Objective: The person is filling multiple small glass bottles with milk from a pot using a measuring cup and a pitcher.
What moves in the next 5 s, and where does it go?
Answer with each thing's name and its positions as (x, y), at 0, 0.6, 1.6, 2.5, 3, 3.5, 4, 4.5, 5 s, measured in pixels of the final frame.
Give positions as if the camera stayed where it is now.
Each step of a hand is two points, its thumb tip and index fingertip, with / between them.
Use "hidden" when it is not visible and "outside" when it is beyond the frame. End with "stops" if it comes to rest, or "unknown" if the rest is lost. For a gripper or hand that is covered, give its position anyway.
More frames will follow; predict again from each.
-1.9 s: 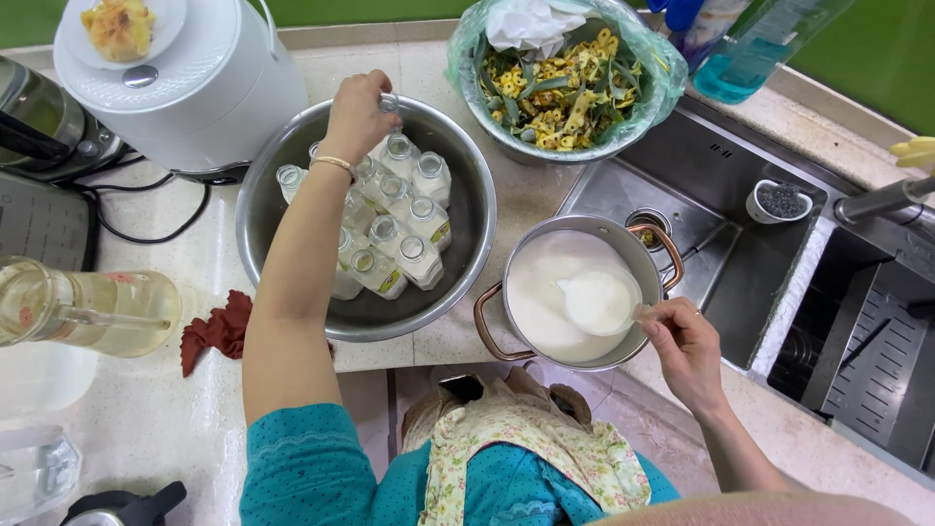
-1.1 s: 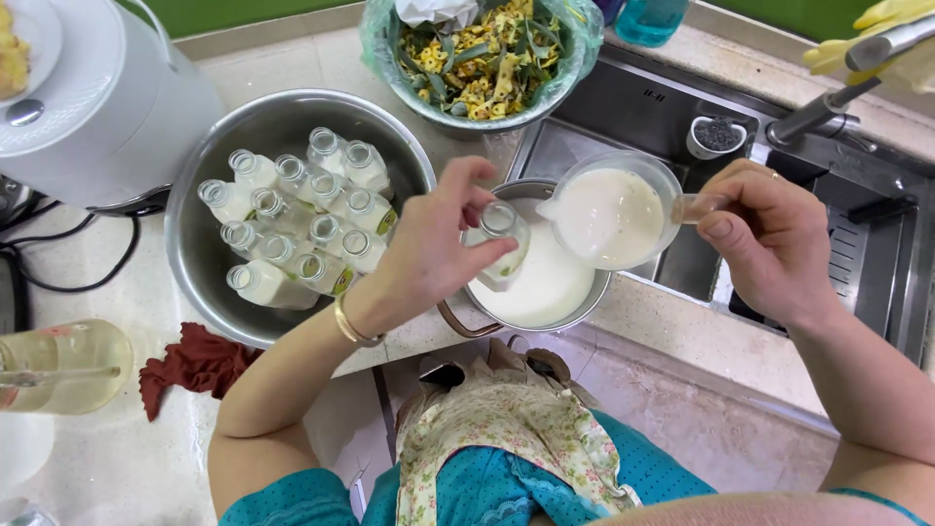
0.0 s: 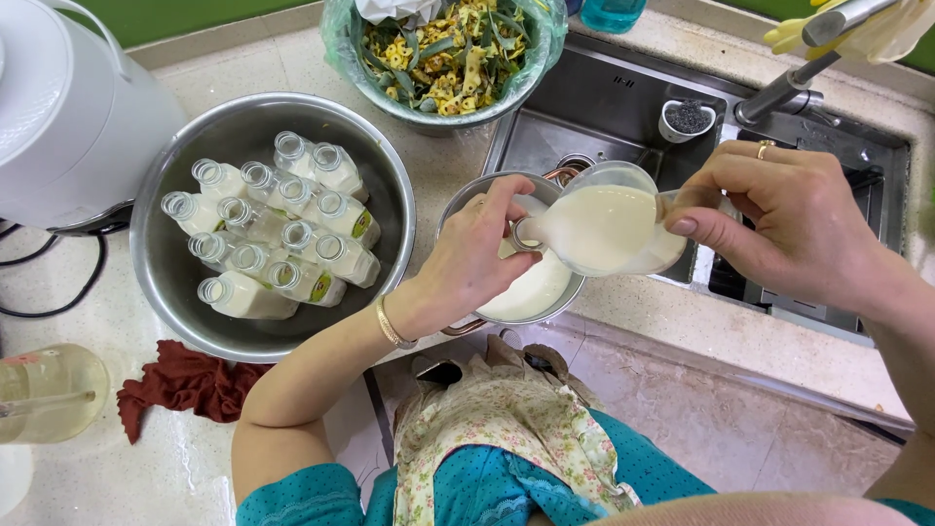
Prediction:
clear plastic measuring cup: (611, 221) (619, 226) (610, 211) (517, 253) (498, 262) (548, 235) (593, 196) (605, 214) (611, 218)
small glass bottle: (520, 241) (521, 246) (500, 226) (246, 139) (238, 152) stops
small glass bottle: (295, 153) (295, 153) (295, 153) (295, 153) (293, 147) (229, 84) (478, 232) (514, 228) (519, 235)
left hand: (536, 260)/(528, 188) (537, 265)/(531, 195) (508, 224)/(483, 150) (239, 136)/(212, 108) (298, 150)/(296, 121) (227, 65)/(194, 28) (494, 228)/(475, 152) (531, 244)/(526, 174) (532, 250)/(532, 182)
right hand: (675, 227)/(687, 209) (669, 234)/(685, 215) (680, 218)/(685, 198) (536, 284)/(540, 268) (543, 272)/(547, 263) (606, 248)/(602, 240) (672, 203)/(671, 202) (680, 221)/(689, 208) (678, 222)/(687, 208)

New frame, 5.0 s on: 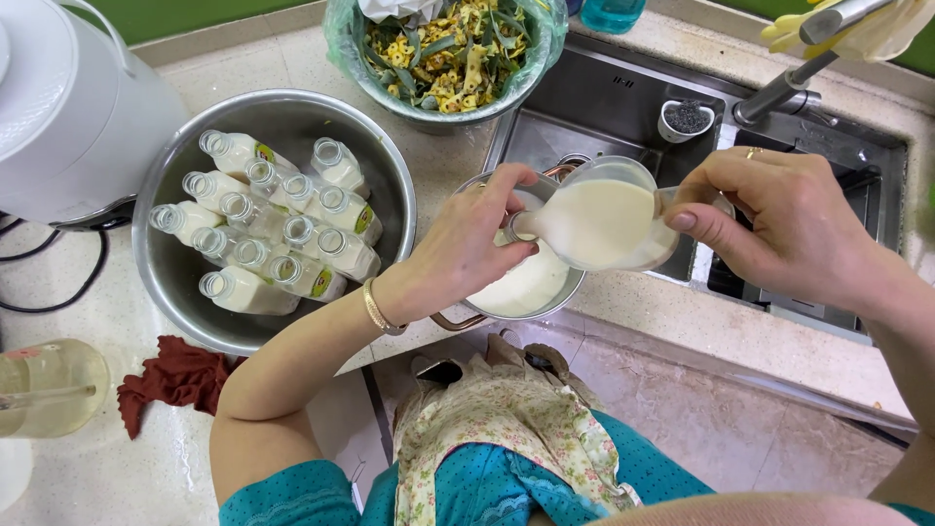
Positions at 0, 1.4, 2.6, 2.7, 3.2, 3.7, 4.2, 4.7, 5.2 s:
clear plastic measuring cup: (606, 216) (535, 258) (576, 254) (576, 254) (576, 254) (576, 254) (576, 254) (576, 254) (548, 253)
small glass bottle: (516, 234) (490, 233) (544, 233) (541, 235) (570, 241) (540, 216) (543, 215) (551, 219) (484, 221)
left hand: (530, 249)/(529, 181) (488, 224)/(462, 162) (531, 235)/(511, 175) (529, 238)/(514, 169) (532, 247)/(514, 162) (538, 235)/(513, 176) (540, 235)/(522, 175) (558, 248)/(531, 191) (504, 249)/(473, 204)
right hand: (673, 220)/(684, 206) (560, 276)/(571, 265) (507, 273)/(539, 207) (519, 273)/(550, 205) (543, 231)/(565, 217) (538, 234)/(552, 228) (535, 210)/(555, 224) (542, 209)/(553, 215) (570, 273)/(593, 247)

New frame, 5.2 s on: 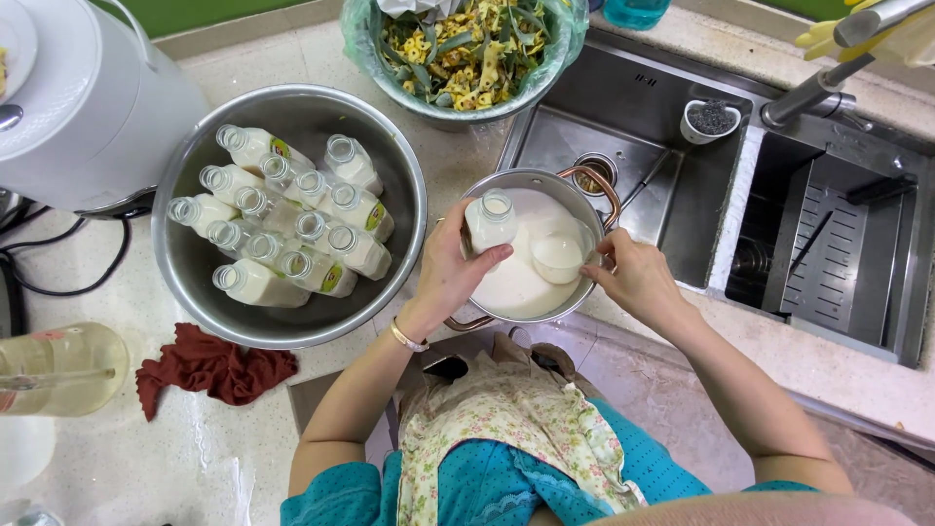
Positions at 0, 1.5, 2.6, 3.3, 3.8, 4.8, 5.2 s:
clear plastic measuring cup: (558, 256) (624, 226) (542, 234) (518, 256) (589, 210) (615, 220) (624, 221)
small glass bottle: (491, 224) (521, 241) (298, 133) (309, 148) stops
small glass bottle: (352, 162) (352, 162) (352, 162) (357, 158) (476, 205) (530, 227) (534, 232)
left hand: (512, 251)/(483, 204) (534, 265)/(514, 213) (321, 159)/(285, 125) (352, 146)/(331, 123) (487, 197)/(468, 123) (541, 245)/(541, 174) (545, 250)/(547, 177)
right hand: (580, 276)/(605, 250) (664, 227)/(681, 183) (552, 277)/(557, 259) (563, 275)/(565, 262) (661, 227)/(657, 212) (675, 232)/(684, 210) (673, 230)/(689, 205)

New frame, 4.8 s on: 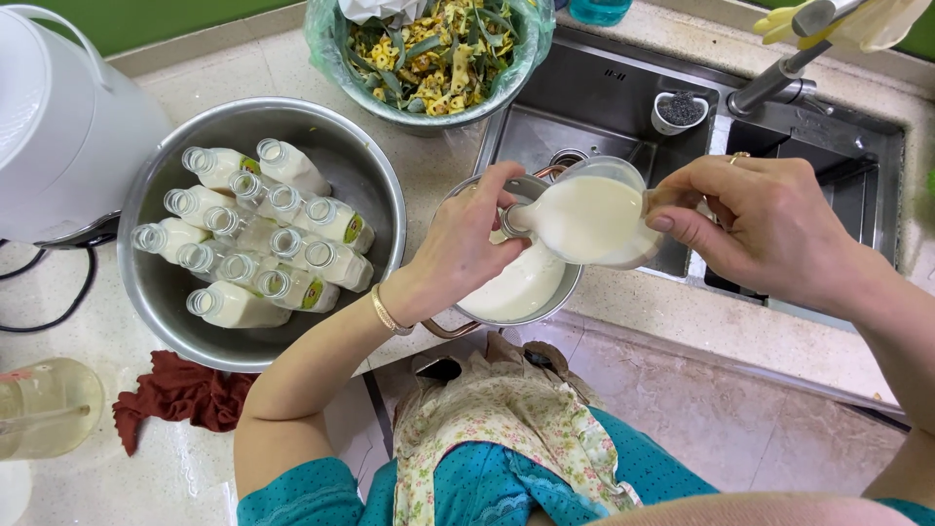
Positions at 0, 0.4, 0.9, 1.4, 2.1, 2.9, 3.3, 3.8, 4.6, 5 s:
clear plastic measuring cup: (596, 215) (603, 216) (609, 215) (585, 201) (523, 239) (499, 264) (543, 223) (583, 206) (596, 218) (604, 219)
small glass bottle: (511, 226) (516, 232) (517, 236) (497, 232) (340, 155) (318, 171) stops
small glass bottle: (337, 222) (337, 222) (337, 222) (337, 222) (337, 222) (341, 220) (350, 182) (495, 232) (512, 233) (516, 236)
left hand: (524, 244)/(518, 174) (528, 249)/(525, 175) (530, 252)/(525, 177) (505, 231)/(487, 155) (344, 138)/(303, 89) (348, 210)/(320, 197) (366, 178)/(337, 136) (509, 239)/(494, 161) (528, 247)/(524, 174) (530, 252)/(529, 179)
right hand: (655, 222)/(661, 201) (652, 221)/(666, 195) (650, 220)/(657, 195) (655, 197)/(653, 181) (539, 273)/(541, 255) (541, 272)/(548, 267) (603, 232)/(603, 228) (654, 211)/(660, 201) (662, 224)/(672, 202) (660, 226)/(675, 204)

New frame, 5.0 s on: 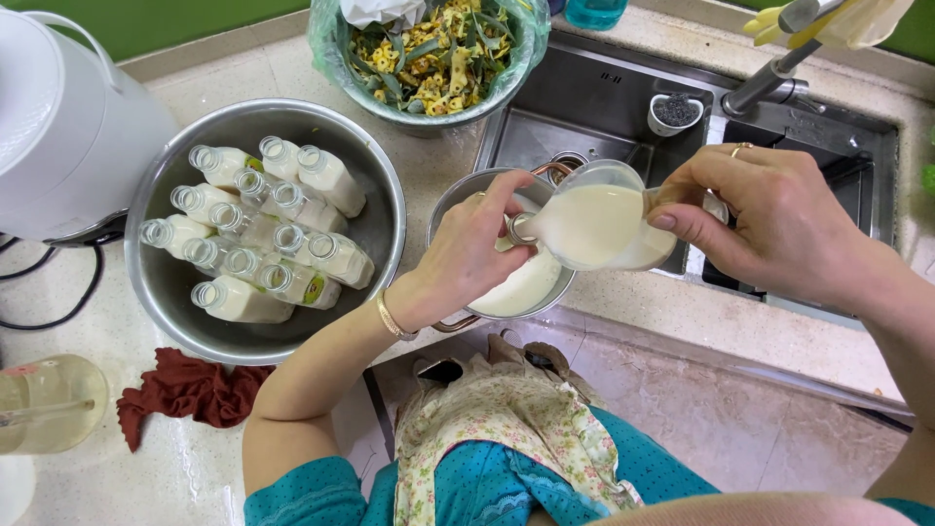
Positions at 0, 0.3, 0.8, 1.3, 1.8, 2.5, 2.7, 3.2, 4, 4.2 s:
clear plastic measuring cup: (602, 218) (609, 218) (604, 216) (514, 238) (514, 235) (492, 258) (519, 220) (571, 203) (597, 212) (601, 211)
small glass bottle: (516, 235) (519, 239) (516, 239) (384, 179) (348, 213) (338, 216) stops
small glass bottle: (340, 259) (340, 259) (340, 259) (340, 259) (340, 259) (328, 257) (341, 227) (487, 226) (511, 232) (515, 232)
left hand: (530, 252)/(528, 180) (532, 254)/(532, 183) (527, 255)/(523, 180) (393, 170)/(348, 107) (349, 201)/(321, 166) (335, 253)/(307, 224) (354, 232)/(320, 183) (502, 238)/(488, 168) (529, 248)/(525, 178) (528, 250)/(526, 181)
right hand: (657, 223)/(673, 202) (656, 223)/(672, 202) (655, 222)/(670, 199) (547, 254)/(554, 239) (532, 279)/(532, 260) (539, 262)/(542, 256) (578, 228)/(577, 221) (644, 207)/(651, 194) (660, 211)/(669, 193) (656, 211)/(670, 189)

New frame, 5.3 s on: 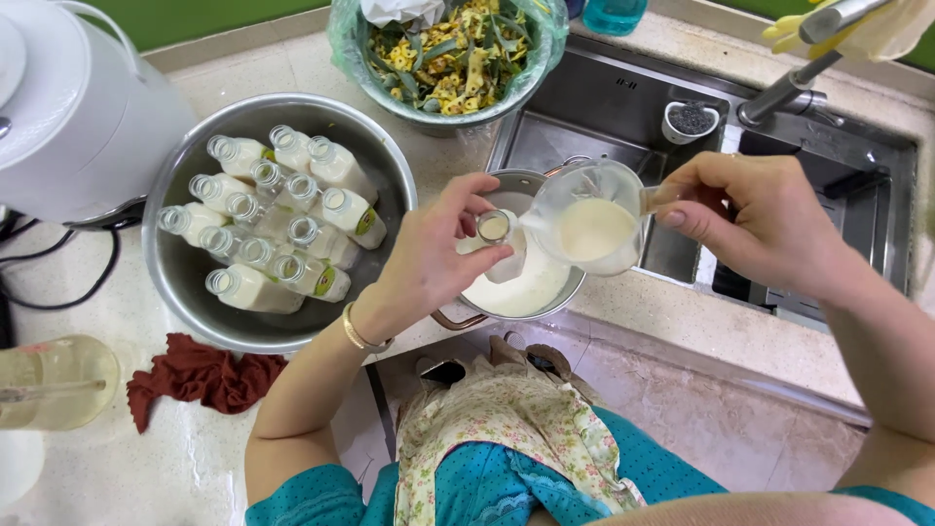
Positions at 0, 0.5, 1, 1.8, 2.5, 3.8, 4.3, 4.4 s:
clear plastic measuring cup: (590, 216) (521, 242) (505, 258) (522, 230) (589, 208) (608, 217) (603, 217) (593, 212)
small glass bottle: (501, 245) (327, 247) (351, 255) stops
small glass bottle: (313, 276) (313, 276) (313, 276) (270, 263) (504, 229) (522, 235) (517, 238) (500, 241)
left hand: (507, 253)/(491, 183) (338, 248)/(286, 202) (333, 269)/(291, 233) (293, 261)/(237, 227) (519, 239)/(508, 179) (538, 252)/(531, 192) (534, 252)/(524, 194) (520, 251)/(504, 194)
right hand: (662, 220)/(664, 201) (535, 274)/(544, 256) (525, 294)/(533, 273) (577, 242)/(578, 236) (660, 211)/(669, 198) (649, 218)/(670, 199) (658, 221)/(670, 202) (668, 213)/(673, 201)

